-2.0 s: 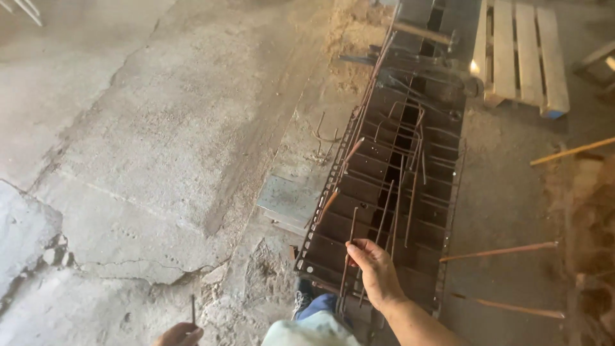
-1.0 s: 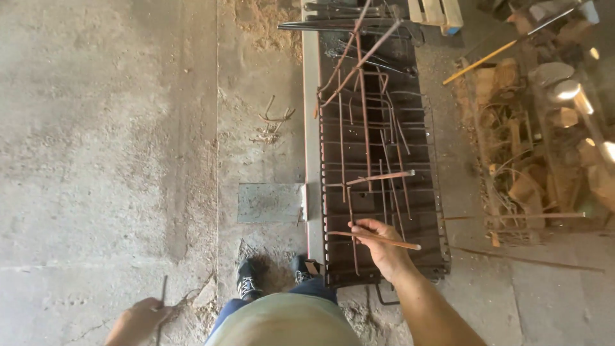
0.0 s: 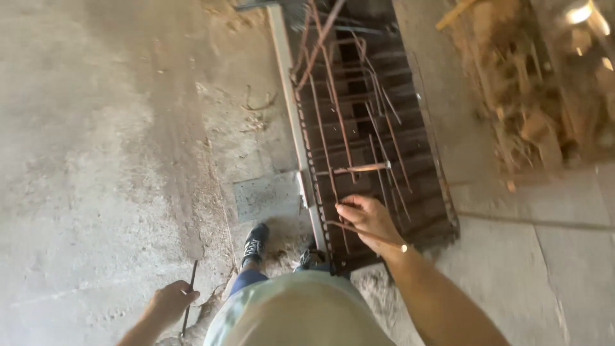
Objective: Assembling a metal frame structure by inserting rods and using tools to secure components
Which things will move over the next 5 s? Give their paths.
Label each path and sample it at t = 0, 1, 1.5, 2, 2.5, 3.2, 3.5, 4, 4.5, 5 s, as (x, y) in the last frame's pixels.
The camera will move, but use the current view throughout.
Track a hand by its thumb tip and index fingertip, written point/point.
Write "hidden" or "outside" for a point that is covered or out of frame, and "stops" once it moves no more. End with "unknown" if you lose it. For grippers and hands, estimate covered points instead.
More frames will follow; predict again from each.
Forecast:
short straight dark metal rod: (189, 299) (162, 263) (170, 264) (170, 254) (170, 255) (168, 253) (172, 254) (171, 255) (173, 256) (176, 259)
left hand: (197, 292)/(192, 296) (171, 259)/(164, 263) (179, 259)/(173, 261) (179, 251)/(173, 254) (178, 251)/(172, 255) (176, 250)/(172, 254) (179, 251)/(175, 253) (179, 253)/(174, 255) (181, 253)/(176, 257) (183, 255)/(178, 260)
right hand: (340, 207)/(337, 211) (334, 206)/(335, 211) (333, 214)/(335, 217) (333, 213)/(335, 214) (334, 215)/(335, 216) (335, 219)/(338, 224) (338, 216)/(338, 218) (338, 210)/(336, 209) (334, 209)/(335, 211) (336, 214)/(336, 212)

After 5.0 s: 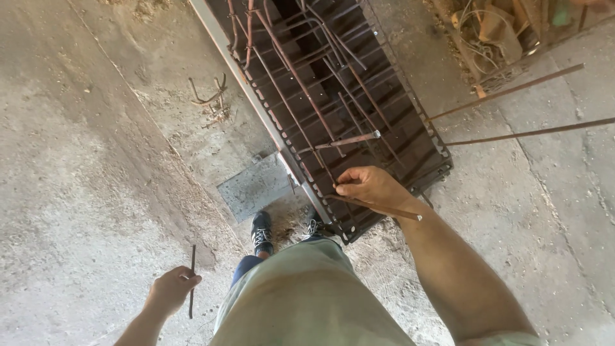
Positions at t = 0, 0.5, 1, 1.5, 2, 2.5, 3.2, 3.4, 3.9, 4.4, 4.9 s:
short straight dark metal rod: (192, 282) (192, 283) (192, 285) (193, 283) (194, 283) (195, 284) (196, 283) (196, 283) (195, 284) (192, 283) (180, 269)
rusty rod with a short bent end: (336, 187) (339, 192) (342, 197) (342, 197) (342, 194) (336, 193) (337, 191) (337, 188) (329, 182) (331, 182) (354, 183)
left hand: (199, 276)/(195, 281) (198, 279)/(195, 282) (199, 280)/(195, 284) (199, 278)/(196, 283) (200, 277)/(196, 281) (202, 280)/(198, 281) (202, 278)/(199, 281) (202, 278)/(199, 283) (201, 280)/(198, 284) (198, 278)/(195, 281) (188, 265)/(185, 267)
right hand: (336, 190)/(335, 187) (340, 194)/(337, 190) (340, 202)/(338, 204) (339, 202)/(337, 203) (341, 197)/(342, 201) (336, 194)/(337, 195) (337, 195)/(337, 190) (335, 192)/(337, 191) (327, 183)/(331, 182) (329, 181)/(333, 182) (360, 190)/(359, 191)

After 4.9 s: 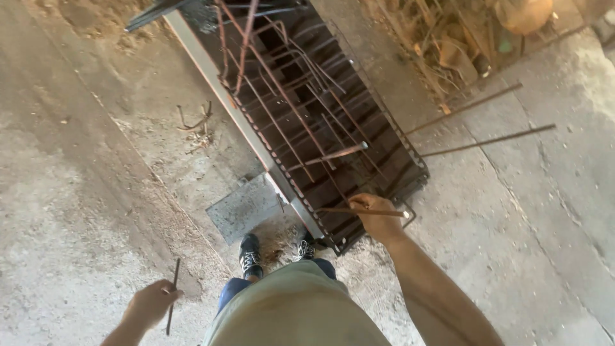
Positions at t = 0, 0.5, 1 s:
short straight dark metal rod: (173, 297) (264, 276) (378, 250)
left hand: (181, 292)/(177, 295) (276, 277)/(276, 272) (385, 250)/(380, 257)
right hand: (350, 203)/(349, 204) (373, 248)/(367, 245) (383, 261)/(377, 255)

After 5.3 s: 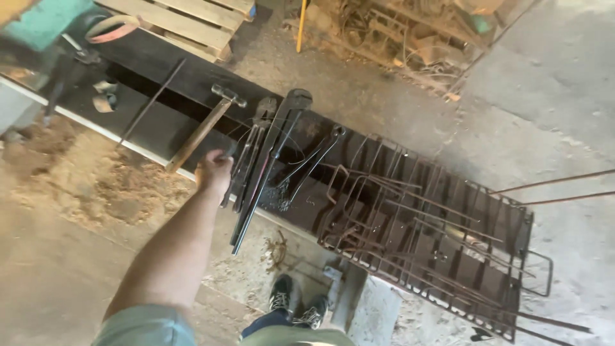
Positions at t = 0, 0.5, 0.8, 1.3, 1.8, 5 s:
thin tie wire: hidden (226, 141) (192, 135) (178, 151) (181, 161) hidden
left hand: (233, 161)/(227, 156) (217, 141)/(221, 141) (189, 134)/(195, 135) (184, 147)/(189, 150) (184, 165)/(187, 162) (212, 173)/(209, 178)

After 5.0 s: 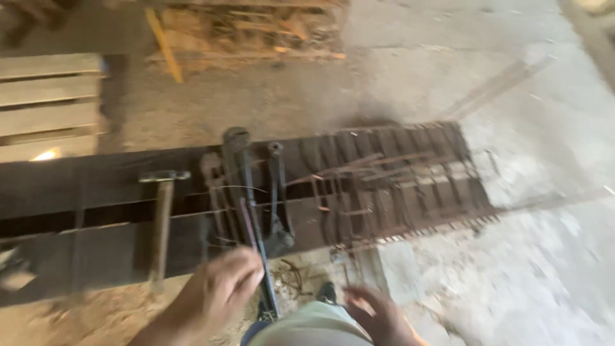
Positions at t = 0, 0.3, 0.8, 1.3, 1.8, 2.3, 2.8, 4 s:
thin tie wire: hidden (287, 325) outside (380, 337) (445, 320) (420, 343) (401, 345) (433, 301)
left hand: (261, 273)/(259, 279) (269, 332)/(281, 319) outside (322, 300)/(315, 319) (429, 331)/(424, 333) outside outside (458, 311)/(459, 323)
right hand: (351, 311)/(349, 292) (313, 337)/(302, 312) outside (435, 341)/(428, 345) (508, 311)/(499, 325) (488, 338)/outside outside (556, 233)/(545, 230)

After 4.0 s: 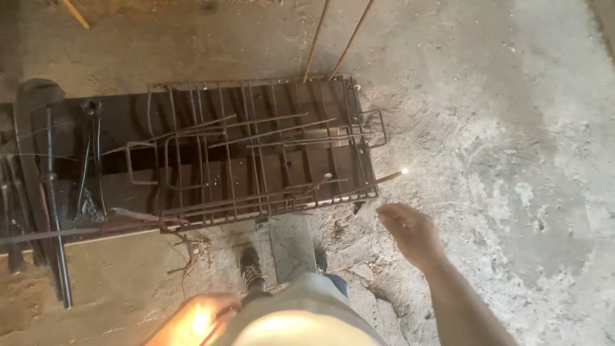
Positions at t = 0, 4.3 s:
right hand: (381, 216)/(378, 211) (450, 161)/(431, 154)

